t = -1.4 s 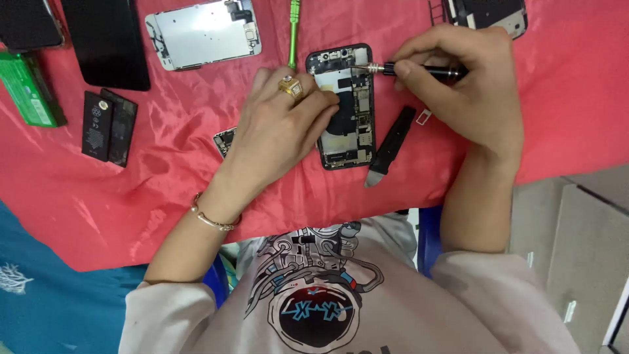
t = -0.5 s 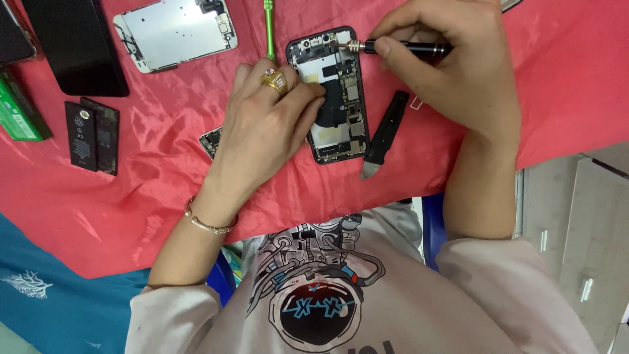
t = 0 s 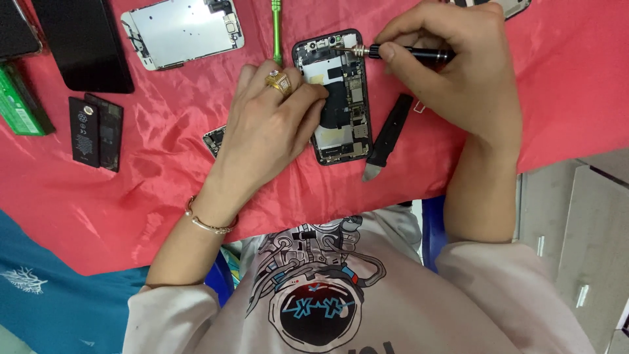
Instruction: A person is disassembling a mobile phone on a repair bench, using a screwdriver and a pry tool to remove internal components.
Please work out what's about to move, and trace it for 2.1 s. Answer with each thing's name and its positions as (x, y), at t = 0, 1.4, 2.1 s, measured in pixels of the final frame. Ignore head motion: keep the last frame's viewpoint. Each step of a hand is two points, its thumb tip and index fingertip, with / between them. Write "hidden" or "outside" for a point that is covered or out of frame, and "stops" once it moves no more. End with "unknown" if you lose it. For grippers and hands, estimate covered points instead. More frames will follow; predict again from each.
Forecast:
black precision screwdriver with silver collar: (398, 52) (396, 53) (392, 36)
left hand: (324, 98)/(319, 90) (310, 85)/(305, 78) (178, 135)/(189, 146)
right hand: (383, 40)/(382, 45) (375, 51)/(368, 43) (373, 33)/(371, 12)

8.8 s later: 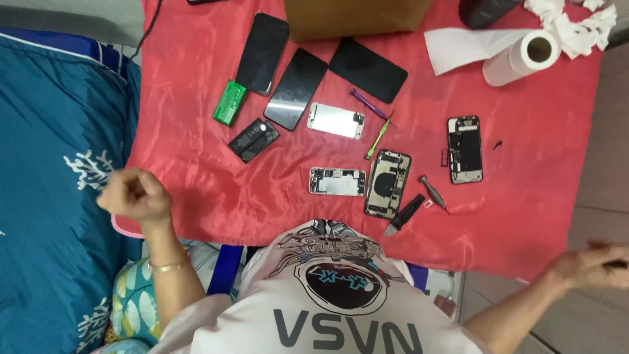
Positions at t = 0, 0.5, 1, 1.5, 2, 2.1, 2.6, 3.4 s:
black precision screwdriver with silver collar: (611, 258) (483, 207) (418, 220) (430, 240) (424, 264) (401, 254) (362, 251) (382, 219)
left hand: (143, 174)/(147, 177) (289, 152)/(290, 157) (321, 192)/(317, 157) (323, 199)/(318, 167) (326, 208)/(324, 176) (325, 208)/(323, 177) (322, 198)/(319, 176) (328, 186)/(323, 167)
right hand: (625, 252)/(605, 253) (509, 201)/(476, 206) (430, 208)/(404, 226) (458, 224)/(418, 236) (416, 241)/(394, 251) (391, 245)/(378, 255) (349, 246)/(345, 249) (384, 212)/(385, 197)

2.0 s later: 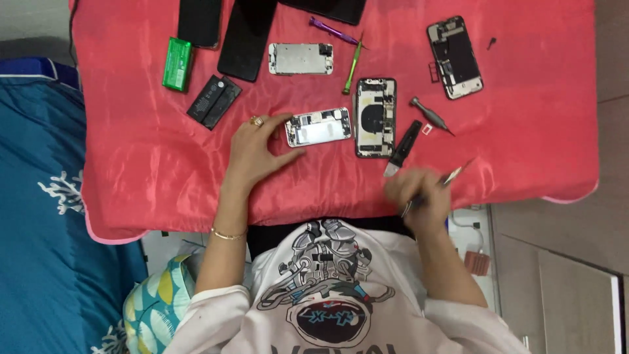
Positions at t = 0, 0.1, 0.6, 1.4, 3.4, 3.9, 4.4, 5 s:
black precision screwdriver with silver collar: (432, 190) (404, 187) (358, 196) (373, 152) hidden hidden hidden (464, 68)
left hand: (303, 154)/(291, 115) (303, 155)/(291, 116) (297, 145)/(288, 119) (302, 130)/(292, 110) (392, 251)/(395, 255) (357, 159)/(355, 153) (363, 151)/(362, 143) (361, 148)/(359, 135)
right hand: (417, 163)/(395, 186) (389, 179)/(378, 197) (342, 194)/(338, 200) (373, 143)/(370, 127) unknown

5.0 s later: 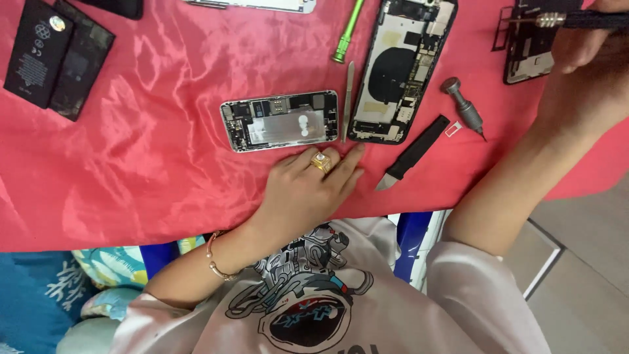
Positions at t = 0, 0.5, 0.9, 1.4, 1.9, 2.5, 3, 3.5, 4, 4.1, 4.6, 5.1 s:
black precision screwdriver with silver collar: (580, 20) (494, 130) (460, 164) (440, 161) (454, 161) (415, 149) (419, 150) (416, 151) (406, 154) (403, 153) (383, 149) (381, 145)
left hand: (361, 165)/(361, 144) (343, 162)/(340, 135) (347, 158)/(344, 133) (349, 157)/(350, 132) (350, 154)/(352, 132) (352, 154)/(354, 131) (351, 152)/(355, 131) (350, 153)/(353, 133) (350, 154)/(357, 133) (349, 153)/(356, 133) (345, 155)/(352, 135) (339, 154)/(346, 134)
right hand: outside/(588, 44) (505, 122)/(485, 114) (452, 159)/(450, 155) (425, 159)/(428, 150) (443, 152)/(442, 150) (406, 144)/(403, 136) (409, 147)/(407, 138) (408, 147)/(404, 141) (399, 144)/(409, 141) (389, 147)/(405, 137) (382, 145)/(374, 133) (371, 150)/(371, 131)

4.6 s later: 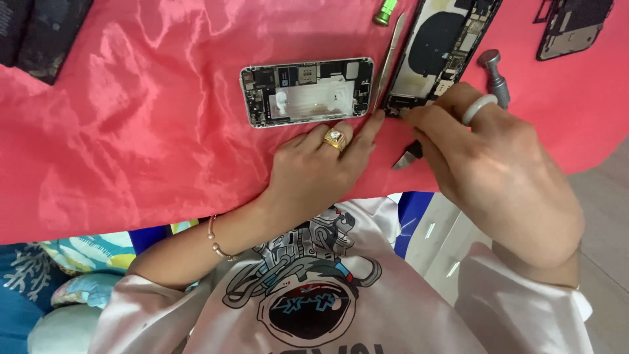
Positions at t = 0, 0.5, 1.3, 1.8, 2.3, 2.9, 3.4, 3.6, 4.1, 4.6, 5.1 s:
black precision screwdriver with silver collar: (421, 130) (420, 126) (421, 124) (423, 125) (423, 127) (429, 128) (441, 136) (453, 145) (481, 176) (457, 192) (448, 195)
left hand: (370, 136)/(382, 113) (365, 135)/(377, 112) (353, 130)/(373, 109) (351, 130)/(371, 109) (354, 129)/(373, 109) (339, 127)/(372, 110) (332, 127)/(371, 110) (338, 127)/(370, 111) (360, 142)/(369, 126) (372, 207)/(369, 177) (372, 197)/(369, 181)
right hand: (419, 126)/(411, 112) (407, 131)/(409, 110) (409, 129)/(417, 109) (410, 131)/(417, 111) (414, 130)/(413, 115) (423, 134)/(412, 128) (446, 134)/(423, 137) (450, 136)/(437, 145) (465, 183)/(475, 182) (452, 195)/(454, 196) (446, 200)/(448, 199)

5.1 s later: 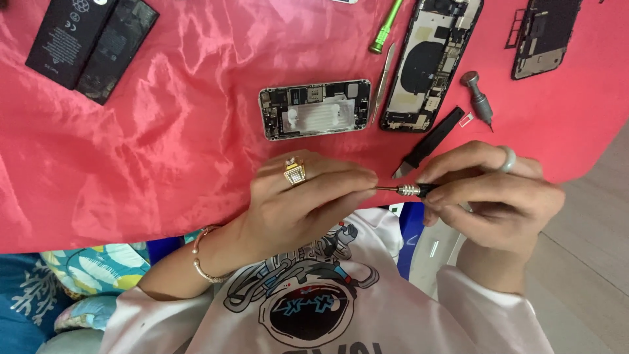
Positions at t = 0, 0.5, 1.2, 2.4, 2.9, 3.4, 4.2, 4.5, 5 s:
black precision screwdriver with silver collar: (434, 191) (423, 187) (371, 116) (340, 116) (334, 117) (335, 117) (327, 115) (337, 118) (381, 122)
left hand: (371, 191)/(369, 177) (358, 185)/(351, 158) (293, 128)/(315, 109) (291, 136)/(310, 111) (292, 135)/(304, 112) (288, 136)/(300, 114) (287, 136)/(297, 112) (289, 138)/(300, 112) (311, 126)/(324, 108)
right hand: (433, 195)/(434, 194) (406, 189)/(417, 176) (360, 115)/(360, 106) (341, 118)/(362, 125) (337, 122)/(361, 126) (345, 123)/(362, 123) (323, 119)/(339, 123) (321, 117)/(345, 130) (372, 124)/(368, 107)

